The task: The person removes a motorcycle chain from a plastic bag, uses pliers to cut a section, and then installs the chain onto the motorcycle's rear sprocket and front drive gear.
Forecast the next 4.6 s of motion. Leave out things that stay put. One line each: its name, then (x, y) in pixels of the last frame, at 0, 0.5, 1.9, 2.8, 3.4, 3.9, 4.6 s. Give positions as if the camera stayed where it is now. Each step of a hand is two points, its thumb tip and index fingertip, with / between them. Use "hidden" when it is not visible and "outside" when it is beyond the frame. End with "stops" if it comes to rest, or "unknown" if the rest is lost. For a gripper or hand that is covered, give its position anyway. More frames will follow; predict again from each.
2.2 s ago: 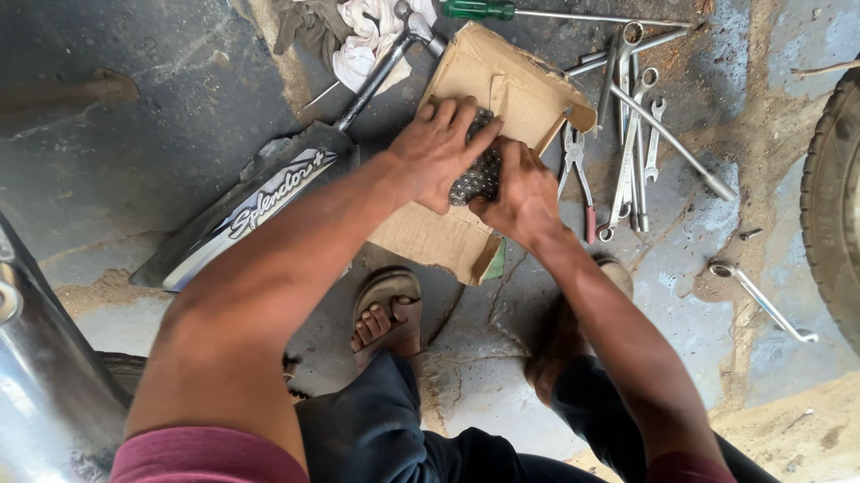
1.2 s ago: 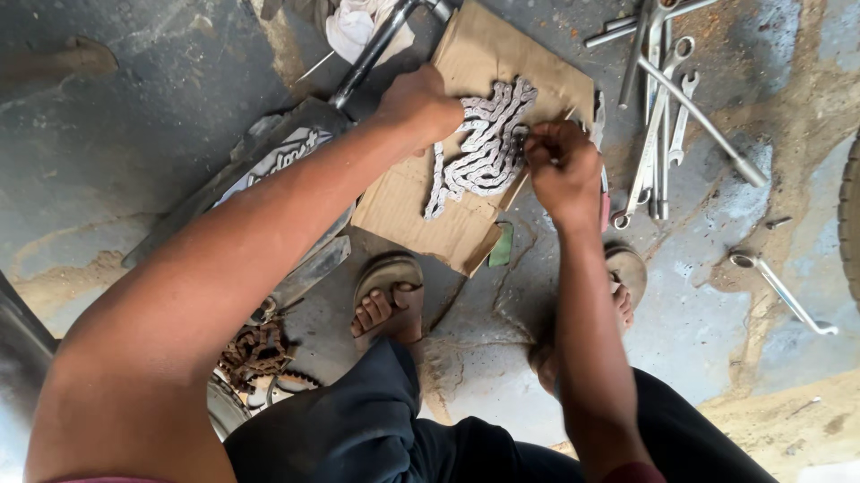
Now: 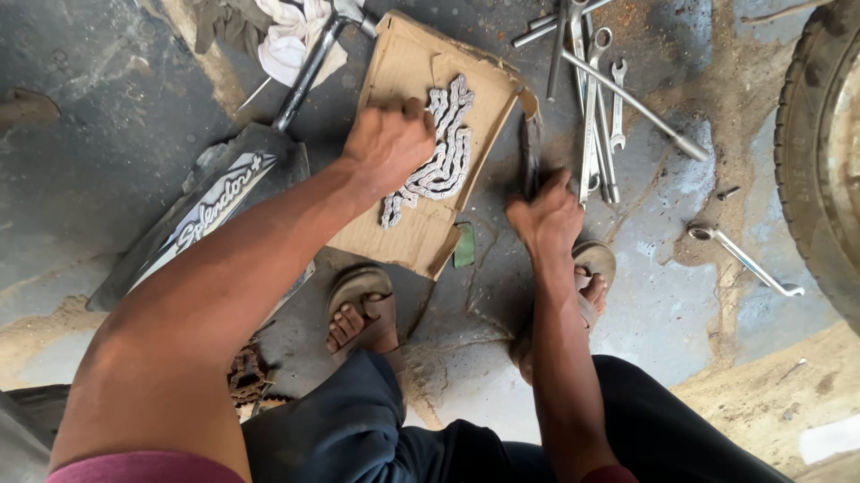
silver motorcycle chain: (437, 154) (455, 151) (436, 211) (435, 227) (455, 218) (446, 229) (449, 235)
red-handled pliers: (532, 158) (554, 189) (500, 265) (468, 316) (479, 459) (482, 460) (515, 460)
left hand: (400, 143)/(415, 113) (394, 123)/(415, 106) (325, 213)/(320, 225) (401, 186)/(412, 165) (404, 153)/(413, 143) (403, 155)/(412, 142) (414, 158)/(418, 150)
right hand: (529, 205)/(560, 181) (508, 227)/(509, 204) (437, 194)/(446, 200) (446, 271)/(429, 219) (479, 356)/(440, 308) (507, 359)/(452, 314) (516, 352)/(469, 314)

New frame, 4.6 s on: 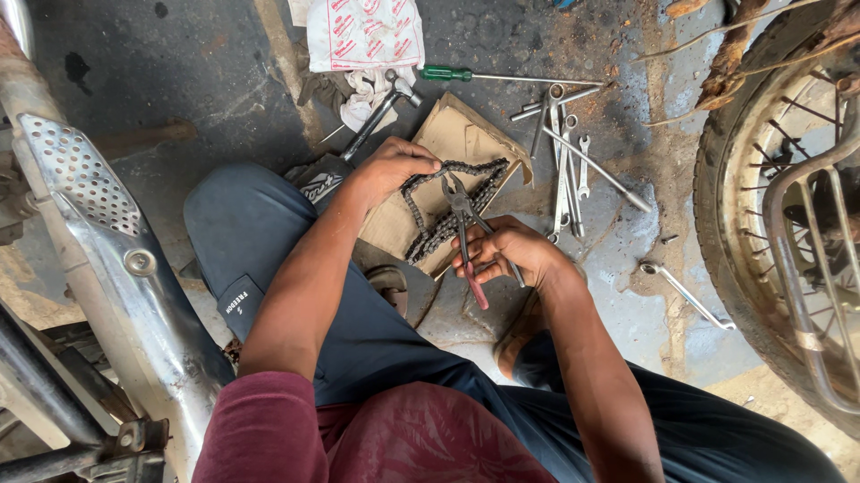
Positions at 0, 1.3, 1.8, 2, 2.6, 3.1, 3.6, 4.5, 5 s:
silver motorcycle chain: (450, 212) (450, 208) (447, 212) (446, 209) (441, 204) (423, 205) (419, 204) (412, 195) (413, 202)
red-handled pliers: (469, 231) (479, 217) (473, 222) (470, 217) (463, 178) (411, 191) stops
left hand: (437, 168)/(438, 166) (440, 165)/(443, 165) (438, 169)/(440, 171) (440, 167)/(443, 167) (433, 148)/(433, 145) (421, 154)/(429, 141) (415, 155)/(420, 149) (414, 149)/(420, 139) (402, 172)/(405, 163)
right hand: (478, 258)/(457, 244) (490, 241)/(460, 228) (488, 252)/(463, 233) (490, 251)/(463, 233) (464, 199)/(471, 185) (434, 150)/(427, 142) (445, 156)/(428, 149) (431, 136)/(412, 126) (427, 126)/(424, 121)

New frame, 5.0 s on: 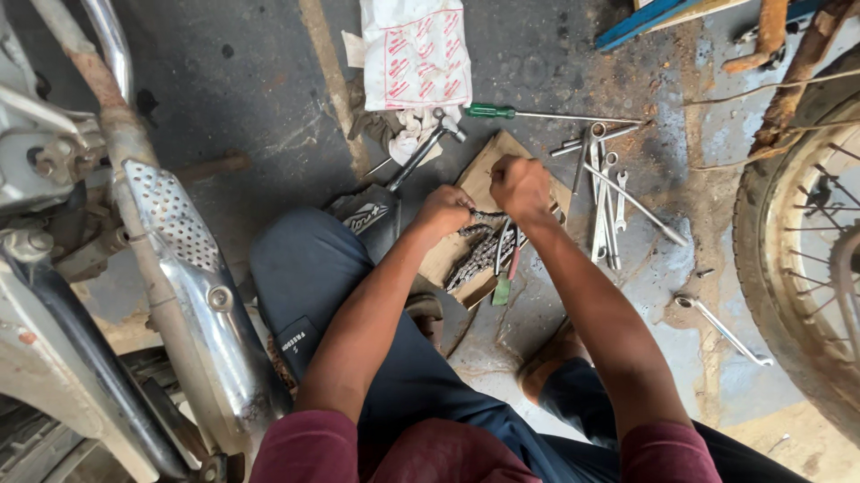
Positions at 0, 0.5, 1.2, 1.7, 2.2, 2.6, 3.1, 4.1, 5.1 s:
silver motorcycle chain: (481, 248) (485, 250) (478, 257) (495, 242) (498, 248) (508, 238) stops
red-handled pliers: (508, 241) (508, 241) (508, 241) (514, 226) (518, 265) (505, 250) (508, 251) (496, 246) (482, 235)
left hand: (473, 220)/(474, 209) (471, 220)/(476, 206) (472, 213)/(473, 199) (466, 207)/(472, 197) (469, 200)/(473, 191) (474, 204)/(472, 190) (469, 199)/(470, 194) (471, 195)/(472, 190) (469, 189)/(469, 185)
right hand: (499, 176)/(495, 171) (510, 207)/(495, 202) (483, 218)/(488, 207) (486, 267)/(524, 255) (499, 297)/(492, 309) (488, 267)/(476, 277) (485, 270)/(481, 273) (470, 267)/(469, 268) (460, 266)/(456, 269)

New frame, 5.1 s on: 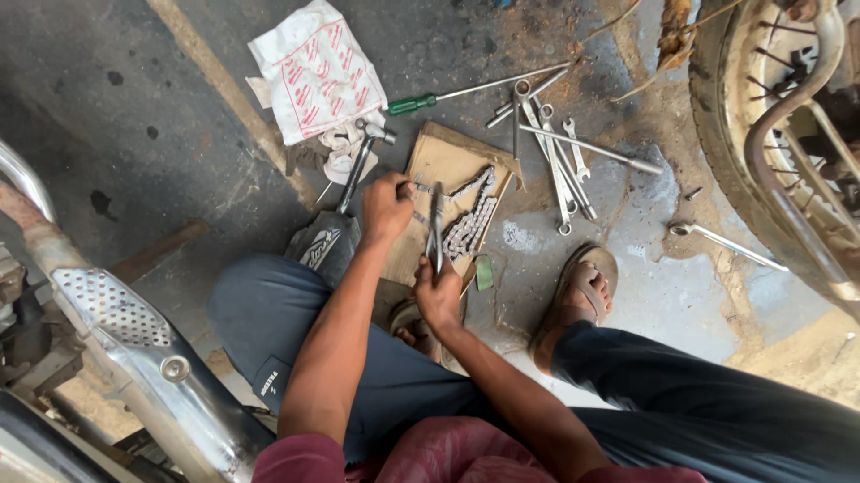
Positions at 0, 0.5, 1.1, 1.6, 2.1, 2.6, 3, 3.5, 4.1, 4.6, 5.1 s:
silver motorcycle chain: (466, 219) (468, 219) (474, 217) (474, 218) (472, 216) (469, 210) (467, 214) (444, 245) (441, 237) (439, 235) (454, 213)
red-handled pliers: (435, 225) (433, 222) (452, 234) (437, 220) (445, 222) (471, 231) (467, 235) (498, 202) stops
left hand: (408, 184)/(409, 180) (411, 185)/(412, 178) (413, 183)/(414, 178) (412, 184)/(415, 179) (412, 183)/(414, 176) (408, 183)/(414, 173) (407, 182)/(414, 171) (404, 178)/(407, 169) (403, 185)/(406, 168) (402, 186)/(406, 171) (398, 174)/(397, 167)
right hand: (422, 261)/(422, 265) (422, 259)/(421, 261) (435, 247)/(430, 251) (424, 254)/(423, 257) (424, 256)/(422, 261) (439, 249)/(435, 251) (449, 261)/(450, 266) (426, 193)/(427, 176) (422, 191)/(425, 178) (424, 199)/(426, 186) (469, 239)/(509, 212)

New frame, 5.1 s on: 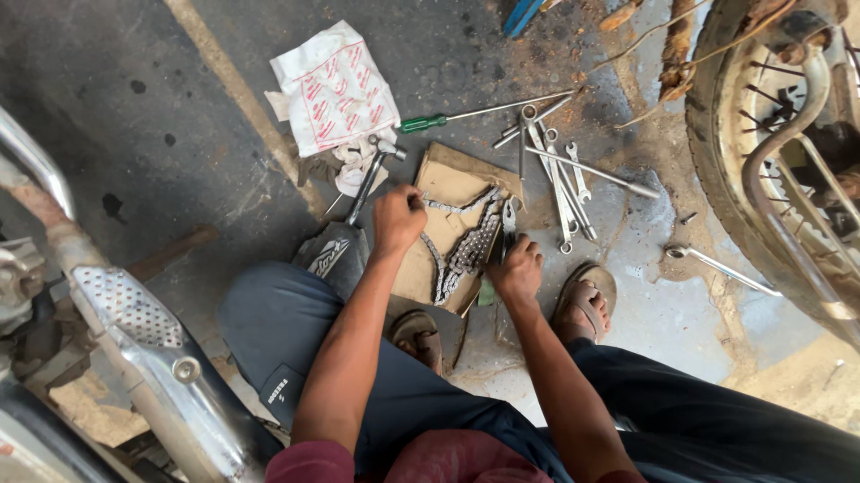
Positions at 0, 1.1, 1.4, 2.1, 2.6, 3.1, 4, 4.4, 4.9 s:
red-handled pliers: (508, 228) (507, 246) (515, 236) (461, 238) (451, 243) (439, 237) (453, 247) (440, 229) (471, 241)
left hand: (419, 200)/(418, 194) (430, 205)/(426, 201) (429, 218)/(428, 212) (416, 210)/(414, 208) stops
right hand: (482, 263)/(521, 240) (501, 265)/(501, 261) (502, 240)/(502, 237) (450, 251)/(458, 237) (443, 264)/(444, 255) (441, 273)/(443, 256) (449, 257)/(455, 231) (443, 273)/(451, 235) (468, 250)/(496, 227)

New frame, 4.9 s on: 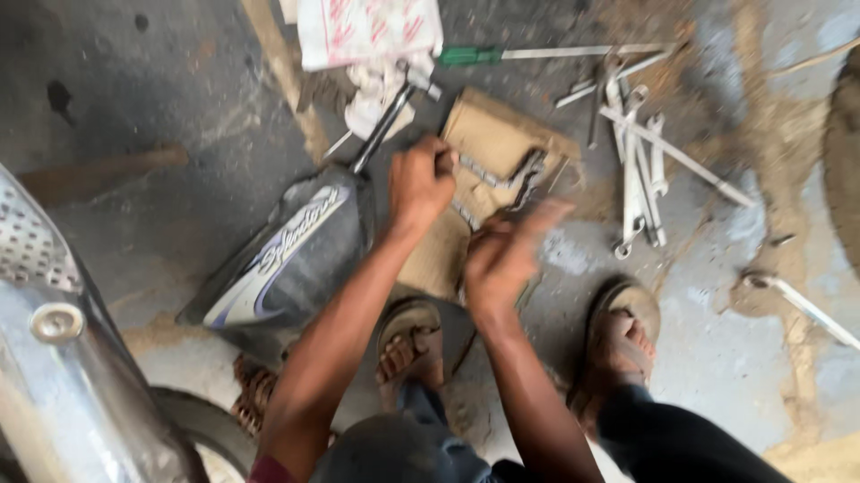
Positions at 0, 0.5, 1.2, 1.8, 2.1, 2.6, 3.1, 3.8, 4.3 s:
silver motorcycle chain: (504, 190) (508, 193) (508, 218) (514, 215) (513, 212) (517, 214) (518, 214) (506, 216) (514, 218)
red-handled pliers: (527, 208) (512, 176) (616, 247) (466, 206) (579, 227) (496, 232) (495, 218) (490, 219) (494, 229)
left hand: (447, 159)/(447, 153) (447, 160)/(438, 143) (444, 158)/(432, 144) (446, 170)/(432, 154) (446, 164)/(433, 150) (441, 162)/(428, 148) (432, 190)/(414, 181) (427, 214)/(408, 211) (428, 213)/(411, 213)
right hand: (518, 222)/(577, 187) (492, 240)/(514, 172) (530, 243)/(581, 236) (462, 263)/(481, 204) (513, 265)/(589, 257) (478, 274)/(498, 224) (486, 273)/(503, 223) (498, 285)/(509, 240) (492, 302)/(512, 265)

